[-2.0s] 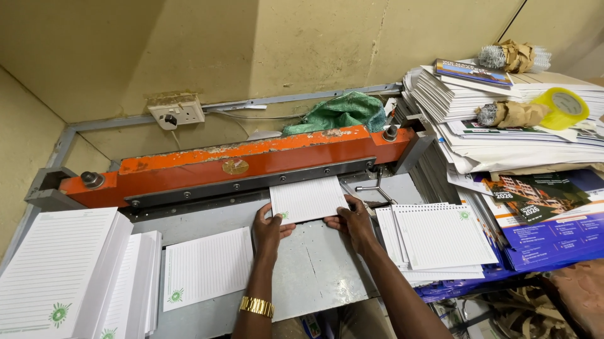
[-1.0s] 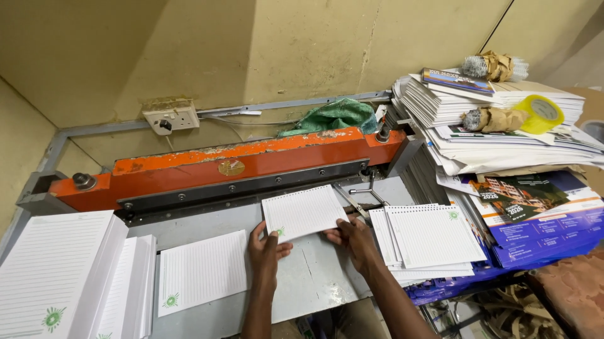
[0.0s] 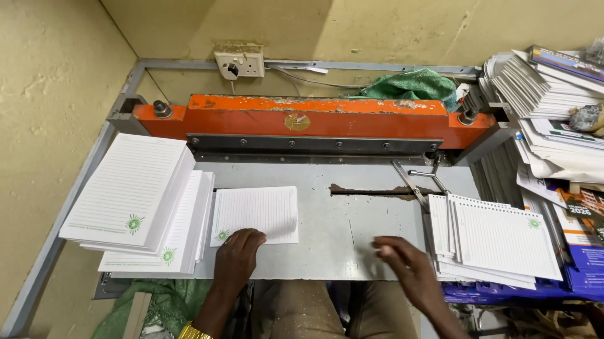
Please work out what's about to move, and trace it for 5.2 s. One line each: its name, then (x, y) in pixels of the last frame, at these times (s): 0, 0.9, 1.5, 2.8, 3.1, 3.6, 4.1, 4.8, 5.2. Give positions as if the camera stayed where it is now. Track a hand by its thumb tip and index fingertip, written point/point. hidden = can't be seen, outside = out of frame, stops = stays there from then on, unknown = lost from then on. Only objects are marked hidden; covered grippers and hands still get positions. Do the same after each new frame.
thin batch of lined notebook sheets: (256, 215) (344, 250) (354, 243) (354, 175) (353, 176) (354, 176) (354, 175) (387, 197) (519, 227)
left hand: (258, 237)/(262, 237) (305, 249)/(312, 249) (329, 228)/(317, 212) (321, 185)/(315, 178) (320, 185)/(316, 177) (323, 183)/(319, 176) (327, 185)/(320, 175) (302, 201)/(292, 198) (260, 248)/(258, 240)
right hand: (384, 249)/(375, 242) (384, 256)/(377, 245) (387, 256)/(378, 247) (389, 190)/(394, 181) (389, 190)/(394, 180) (389, 189)/(393, 179) (390, 189)/(394, 178) (437, 203)/(427, 197) (485, 262)/(487, 243)

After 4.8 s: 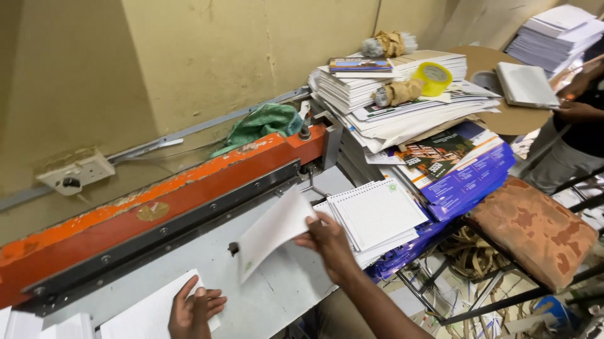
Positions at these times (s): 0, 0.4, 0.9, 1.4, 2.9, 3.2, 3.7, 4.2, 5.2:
thin batch of lined notebook sheets: (276, 231) (381, 197) (379, 211) stops
thin batch of lined notebook sheets: (146, 315) (146, 315) (146, 315) (145, 332) (260, 304) (263, 300) (254, 247) (247, 223) (250, 222)
left hand: (199, 282)/(195, 280) outside outside outside (229, 324)/(229, 314) (235, 311)/(231, 307) (230, 251)/(222, 252) (217, 254)/(212, 248) (218, 249)/(212, 243)
right hand: (307, 219)/(304, 214) (370, 242)/(364, 224) (316, 281)/(310, 263) (249, 316)/(245, 310) (287, 290)/(313, 302) (288, 285)/(288, 294) (292, 249)/(291, 259) (281, 224)/(285, 214) (284, 221)/(284, 208)

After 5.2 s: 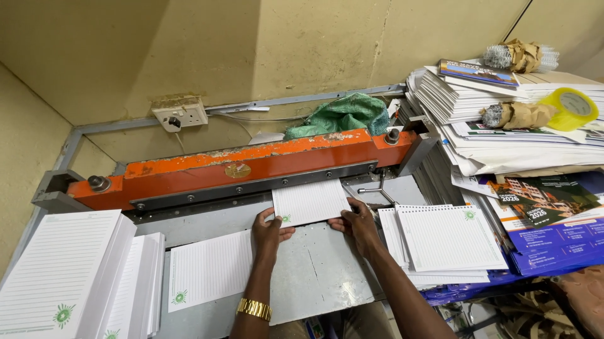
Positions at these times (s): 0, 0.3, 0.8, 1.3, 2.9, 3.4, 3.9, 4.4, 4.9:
thin batch of lined notebook sheets: (311, 202) (311, 202) (311, 202) (314, 210) (459, 238) stops
thin batch of lined notebook sheets: (210, 268) (210, 268) (210, 268) (210, 268) hidden (298, 294) (289, 290) (293, 277) (300, 239)

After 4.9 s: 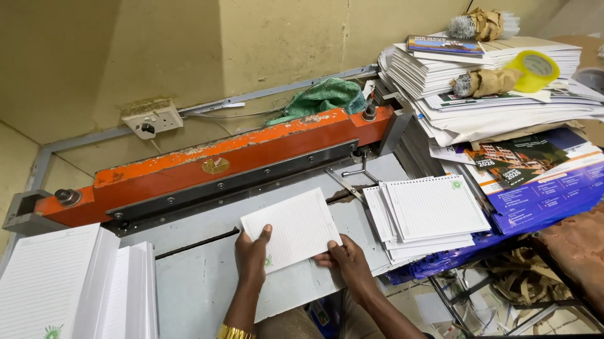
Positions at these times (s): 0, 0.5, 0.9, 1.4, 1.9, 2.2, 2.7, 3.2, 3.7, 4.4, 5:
thin batch of lined notebook sheets: (291, 229) (293, 198) (296, 191) (298, 191) (297, 191) (297, 191) (297, 192) (374, 190) (430, 206) (432, 205) hidden
left hand: (268, 226)/(264, 225) (263, 219)/(255, 214) (266, 210)/(258, 204) (268, 209)/(259, 202) (266, 210)/(258, 201) (267, 210)/(258, 202) (267, 211)/(259, 202) (269, 264)/(268, 250) (271, 268)/(274, 256) (278, 267)/(278, 255) (407, 211)/(397, 209)
right hand: (330, 240)/(327, 237) (326, 203)/(330, 197) (329, 196)/(333, 187) (329, 196)/(332, 186) (329, 197)/(332, 185) (329, 197)/(333, 186) (330, 195)/(333, 185) (411, 197)/(410, 186) (400, 249)/(407, 221) (402, 239)/(406, 219) (404, 243)/(411, 225)

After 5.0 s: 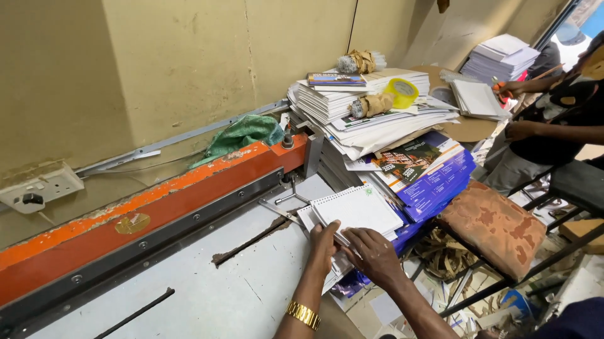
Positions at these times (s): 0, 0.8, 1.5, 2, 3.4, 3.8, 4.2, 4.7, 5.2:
thick stack of punched notebook sheets: (357, 213) (292, 232) (241, 295) (244, 297) (246, 320) (258, 315) (231, 304) (238, 315) outside
left hand: (337, 219)/(329, 220) (261, 254)/(258, 239) (228, 321)/(200, 287) (232, 313)/(204, 295) (193, 324)/(193, 301) outside/(217, 323) (204, 337)/(179, 307) (216, 327)/(192, 322) outside
right hand: (342, 249)/(343, 230) (370, 203)/(379, 191) (265, 292)/(261, 248) (268, 301)/(272, 251) (270, 316)/(266, 283) (262, 297)/(265, 269) (258, 299)/(257, 261) (259, 306)/(276, 271) (251, 338)/(238, 318)

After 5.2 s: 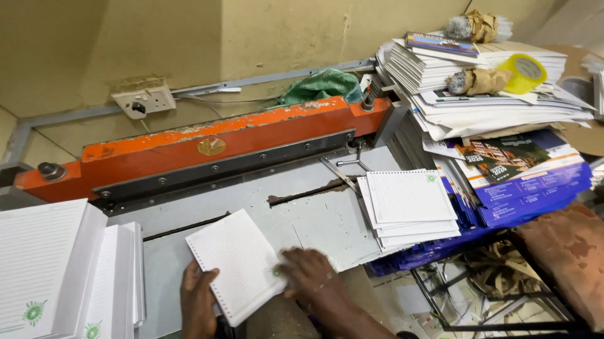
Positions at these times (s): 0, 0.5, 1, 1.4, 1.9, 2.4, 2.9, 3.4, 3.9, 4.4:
thick stack of punched notebook sheets: (238, 266) (215, 257) stops
thick stack of punched notebook sheets: (409, 197) (409, 197) (417, 200) (394, 212) (317, 250) (309, 257) (298, 259) (317, 243) (314, 239) (318, 277)
left hand: (217, 271)/(205, 256) (228, 259)/(214, 243) (388, 199)/(380, 202) (356, 223)/(348, 210) (299, 259)/(281, 223) (284, 246)/(276, 231) (266, 252)/(272, 236) (293, 254)/(277, 230) (289, 248)/(264, 237) (303, 288)/(298, 269)
right hand: (292, 283)/(285, 262) (378, 228)/(388, 210) (405, 222)/(395, 211) (419, 213)/(452, 192) (342, 250)/(341, 212) (336, 258)/(334, 235) (329, 284)/(326, 245) (340, 246)/(343, 213) (343, 249)/(350, 242) (376, 278)/(365, 270)

